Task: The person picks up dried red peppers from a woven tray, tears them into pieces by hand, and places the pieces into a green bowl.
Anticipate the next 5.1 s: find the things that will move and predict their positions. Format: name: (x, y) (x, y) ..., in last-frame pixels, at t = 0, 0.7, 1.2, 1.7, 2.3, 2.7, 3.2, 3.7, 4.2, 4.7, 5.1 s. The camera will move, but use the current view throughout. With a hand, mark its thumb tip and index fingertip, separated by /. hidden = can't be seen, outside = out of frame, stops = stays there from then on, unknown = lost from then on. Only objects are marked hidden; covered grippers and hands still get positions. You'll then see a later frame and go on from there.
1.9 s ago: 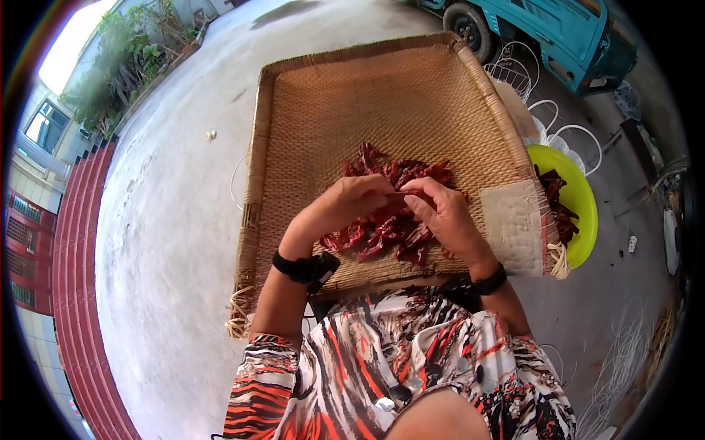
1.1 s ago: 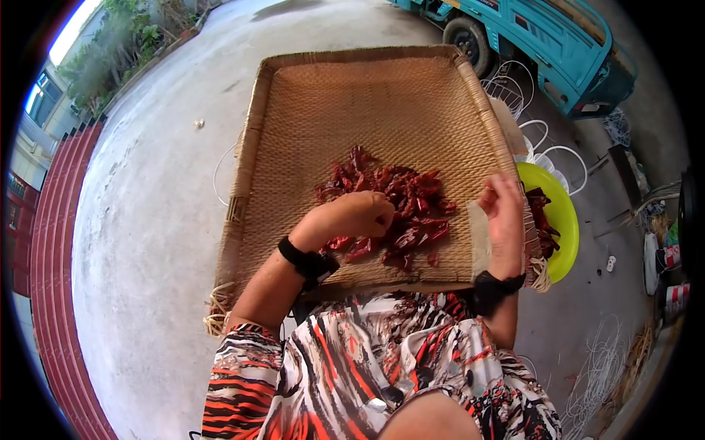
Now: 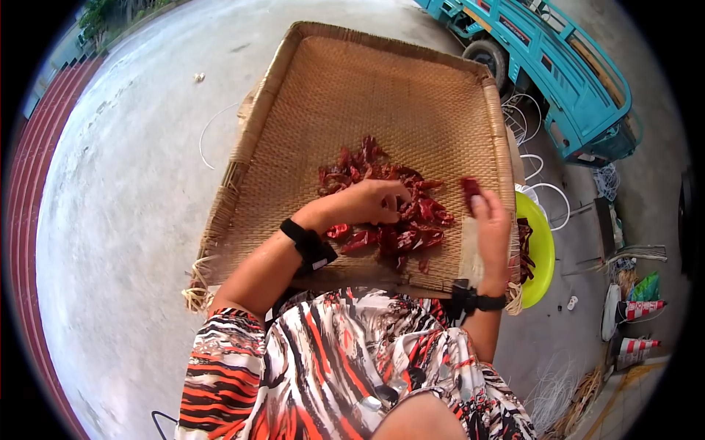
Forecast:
broad dried red pepper: hidden (408, 219) (411, 212) (533, 232) hidden hidden hidden hidden hidden hidden hidden
dried red pepper: hidden hidden hidden hidden (430, 207) (411, 207) (526, 221) hidden hidden hidden hidden
dried red pepper: hidden hidden hidden hidden hidden hidden hidden (372, 153) (388, 156) (399, 175) (519, 194)
left hand: (395, 219)/(408, 205) (402, 230)/(403, 213) (401, 221)/(410, 198) (394, 209)/(397, 201) (390, 216)/(395, 211) (403, 204)/(402, 207) (357, 165)/(348, 143) (363, 168)/(352, 172) (367, 158)/(362, 149) (385, 185)/(386, 184) (381, 191)/(383, 189)
right hand: (476, 199)/(476, 193) (414, 224)/(416, 215) (426, 214)/(417, 218) (536, 228)/(527, 218) (430, 218)/(435, 201) (413, 218)/(411, 200) (519, 211)/(531, 204) (381, 160)/(376, 142) (389, 160)/(386, 154) (409, 175)/(404, 171) (519, 197)/(522, 193)

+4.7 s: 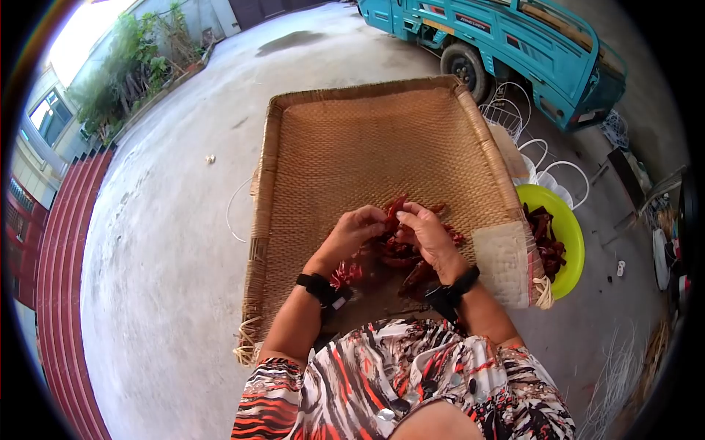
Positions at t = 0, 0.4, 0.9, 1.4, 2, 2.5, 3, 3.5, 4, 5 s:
dried red pepper: (393, 213) (514, 190) hidden hidden hidden hidden hidden hidden hidden hidden
thin dried red pepper: (437, 209) (437, 209) (437, 209) (413, 218) (488, 201) hidden hidden hidden hidden hidden
dried red pepper: hidden hidden hidden hidden hidden hidden (404, 213) (410, 229) hidden hidden
left hand: (383, 226)/(384, 225) (383, 232)/(385, 229) (382, 233)/(385, 227) (387, 226)/(386, 227) (386, 227)/(386, 233) (386, 228)/(386, 232) (386, 225)/(388, 222) (389, 233)/(393, 237) (390, 240)/(389, 240) (388, 236)/(391, 234)
right hand: (401, 211)/(396, 208) (514, 194)/(517, 188) (456, 206)/(454, 194) (418, 223)/(419, 219) (498, 206)/(499, 201) (458, 206)/(460, 199) (409, 211)/(415, 207) (427, 227)/(427, 222) (507, 202)/(510, 197) (537, 210)/(544, 198)

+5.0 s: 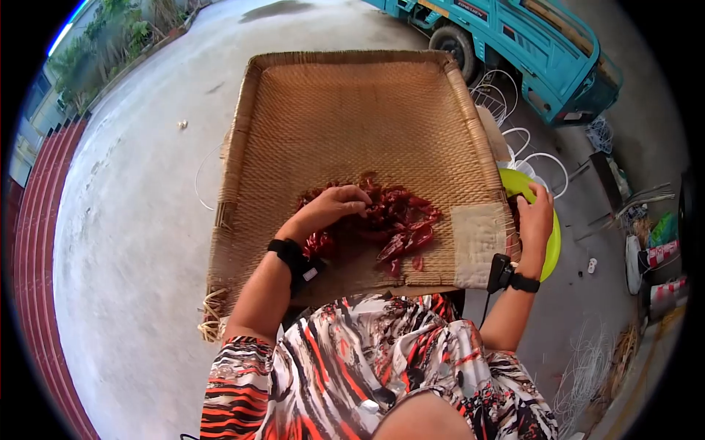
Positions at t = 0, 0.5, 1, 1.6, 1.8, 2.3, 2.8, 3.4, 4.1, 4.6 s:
slender dried red pepper: hidden (421, 226) (391, 217) (405, 213) (481, 189) hidden hidden hidden hidden hidden
long dried red pepper: (393, 246) (393, 246) (393, 246) (393, 246) (393, 246) (393, 246) (433, 203) hidden hidden hidden
dried red pepper: hidden hidden hidden hidden hidden hidden hidden (421, 199) (414, 202) (378, 213)
left hand: (365, 206)/(369, 205) (364, 206)/(368, 205) (373, 209)/(378, 206) (368, 204)/(367, 213) (369, 203)/(369, 213) (359, 181)/(363, 182) (380, 213)/(382, 210) (374, 209)/(377, 208) (373, 210)/(377, 207) (376, 213)/(377, 213)
right hand: (522, 194)/(530, 184) (426, 235)/(425, 221) (405, 229)/(401, 221) (424, 216)/(418, 209) (496, 198)/(494, 191) (419, 227)/(419, 212) (449, 195)/(453, 191) (458, 197)/(463, 185) (421, 209)/(424, 199) (383, 221)/(385, 214)

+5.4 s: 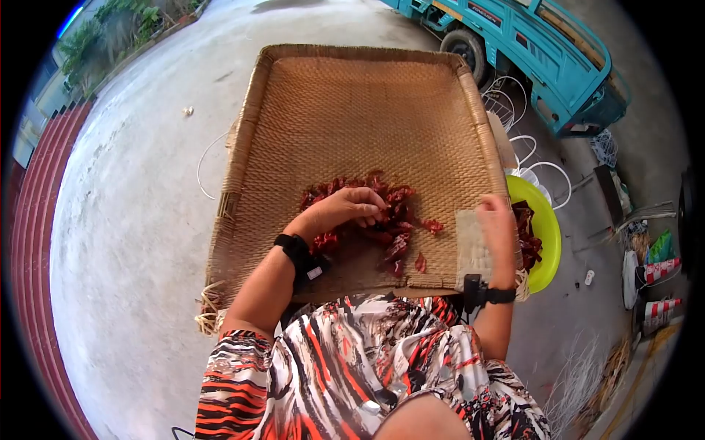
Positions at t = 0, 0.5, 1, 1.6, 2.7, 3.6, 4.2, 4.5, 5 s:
small dried red pepper: (432, 227) (420, 219) (389, 214) (511, 186) hidden hidden hidden hidden hidden
dried red pepper: hidden hidden hidden hidden hidden (398, 188) (376, 200) (388, 209) (512, 197)
left hand: (378, 209)/(384, 209) (380, 214)/(385, 211) (382, 220)/(386, 220) (381, 214)/(386, 213) (380, 207)/(382, 214) (381, 211)/(378, 218) (376, 192)/(378, 203) stops
right hand: (478, 210)/(482, 199) (411, 221)/(415, 213) (388, 206)/(389, 206) (514, 187)/(518, 184) (387, 216)/(389, 206) (405, 193)/(402, 180) (379, 208)/(383, 196) (401, 208)/(403, 198) (507, 198)/(511, 192)

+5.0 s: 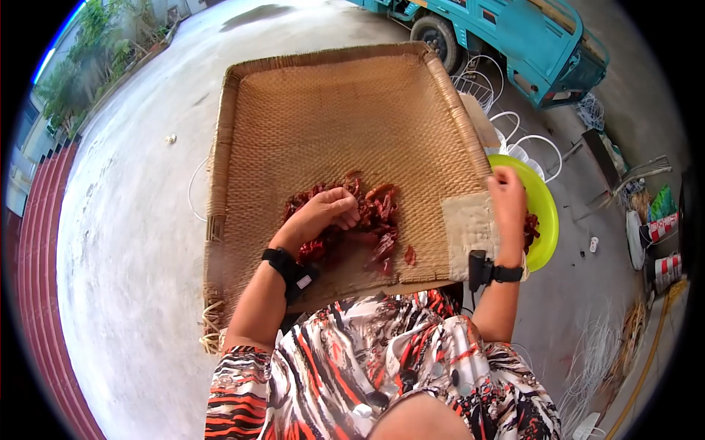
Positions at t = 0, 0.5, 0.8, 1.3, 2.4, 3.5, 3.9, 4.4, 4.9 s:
orange-red dried pepper: hidden hidden hidden (373, 202) (360, 205) (393, 191) (373, 201) (523, 185) hidden
left hand: (352, 198)/(353, 208) (353, 201)/(358, 202) (352, 200)/(357, 202) (353, 202)/(357, 201) (352, 195)/(354, 206) (357, 202)/(361, 203) (357, 204)/(358, 211) (347, 189)/(352, 192) (327, 174)/(339, 177)
right hand: (490, 179)/(494, 172) (381, 192)/(381, 187) (386, 192)/(388, 186) (380, 205)/(384, 200) (366, 207)/(364, 212) (407, 180)/(400, 177) (391, 189)/(389, 186) (528, 189)/(528, 184) (369, 242)/(366, 228)

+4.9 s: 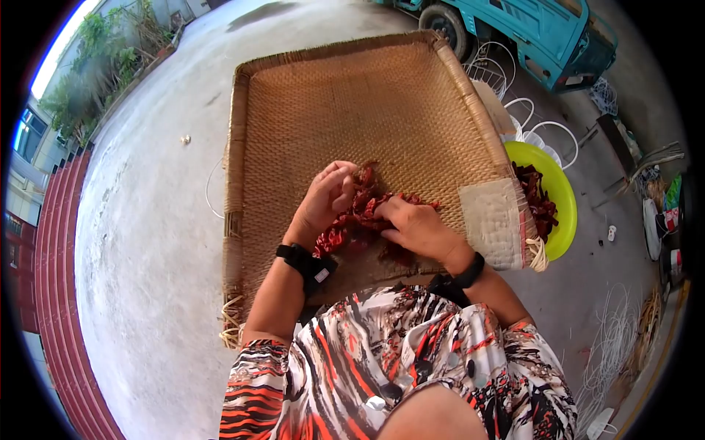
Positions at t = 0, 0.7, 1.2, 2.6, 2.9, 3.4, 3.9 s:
dried red pepper: (378, 209) (386, 192) (526, 162) hidden hidden hidden hidden
curved dried red pepper: hidden hidden hidden (402, 165) (535, 169) hidden hidden
left hand: (341, 166)/(354, 169) (378, 202)/(372, 202) (342, 174)/(341, 172) (343, 169)/(342, 168) (326, 185)/(314, 178) (354, 185)/(353, 183) (323, 180)/(313, 175)
right hand: (387, 232)/(383, 219) (391, 194)/(388, 192) (534, 169)/(533, 162) (431, 168)/(420, 175) (540, 174)/(527, 164) (395, 179)/(392, 171) (466, 157)/(462, 153)

